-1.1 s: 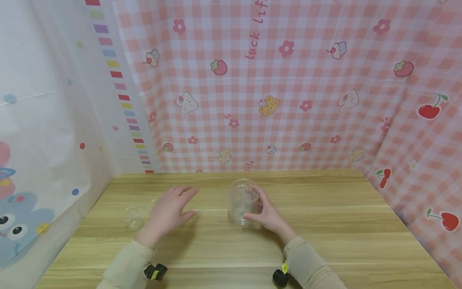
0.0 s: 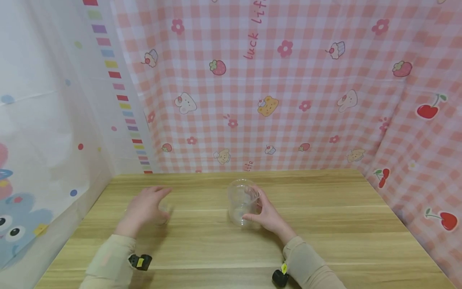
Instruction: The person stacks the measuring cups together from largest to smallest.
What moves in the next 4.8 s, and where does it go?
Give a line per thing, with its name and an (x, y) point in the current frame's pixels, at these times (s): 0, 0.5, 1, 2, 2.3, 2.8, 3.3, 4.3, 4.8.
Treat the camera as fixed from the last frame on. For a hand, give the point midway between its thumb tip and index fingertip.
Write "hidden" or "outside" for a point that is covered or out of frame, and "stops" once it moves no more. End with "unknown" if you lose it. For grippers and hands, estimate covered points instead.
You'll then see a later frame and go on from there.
medium clear measuring cup: (160, 214) (160, 214) (160, 212) (161, 211) (162, 211) (167, 211) (173, 211) (183, 209) (188, 207)
left hand: (173, 199) (169, 202) (167, 204) (168, 206) (170, 206) (175, 205) (181, 204) (190, 201) (195, 200)

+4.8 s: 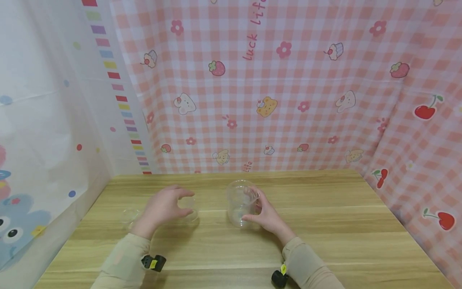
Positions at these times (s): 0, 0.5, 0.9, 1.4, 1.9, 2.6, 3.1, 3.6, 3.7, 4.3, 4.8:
medium clear measuring cup: (188, 208) (193, 206) (197, 201) (203, 195) (208, 188) (214, 183) (221, 183) (228, 183) (230, 184) (236, 187) (241, 191)
left hand: (194, 200) (200, 198) (203, 194) (209, 188) (215, 182) (221, 177) (227, 176) (234, 177) (235, 177) (240, 178) (244, 183)

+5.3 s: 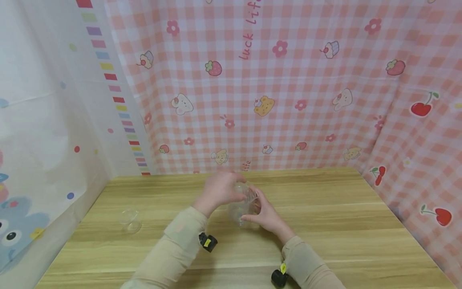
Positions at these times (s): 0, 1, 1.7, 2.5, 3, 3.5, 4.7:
medium clear measuring cup: (241, 194) (243, 199) (244, 201) (243, 204) stops

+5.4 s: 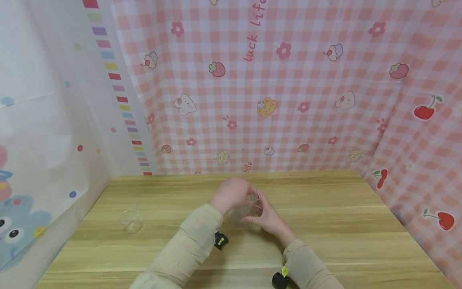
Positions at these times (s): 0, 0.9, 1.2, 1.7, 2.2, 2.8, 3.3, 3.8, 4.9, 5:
left hand: (249, 197) (251, 195) (251, 195) (252, 192) (253, 192) (247, 195) (236, 199) (226, 202) (195, 205) (192, 204)

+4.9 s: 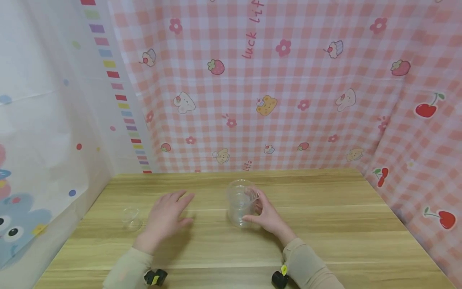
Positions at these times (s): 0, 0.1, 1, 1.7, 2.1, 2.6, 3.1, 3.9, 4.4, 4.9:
small clear measuring cup: (131, 218) (131, 218) (131, 218) (131, 218) (131, 218) (134, 218) (134, 217) (134, 217) (138, 217) (145, 216)
left hand: (194, 204) (191, 203) (162, 198) (149, 203) (144, 207) (142, 209) (141, 209) (141, 210) (145, 211) (152, 209)

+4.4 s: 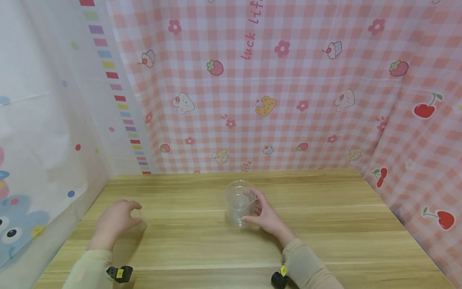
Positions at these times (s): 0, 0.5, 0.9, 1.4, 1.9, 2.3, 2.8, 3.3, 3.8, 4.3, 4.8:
small clear measuring cup: (137, 218) (144, 216) (152, 216) (160, 215) (168, 212) (175, 209) (184, 203) (194, 195) (204, 189) (213, 185) (223, 182)
left hand: (144, 211) (151, 210) (159, 209) (168, 209) (176, 206) (183, 204) (191, 198) (201, 189) (210, 184) (220, 179) (228, 178)

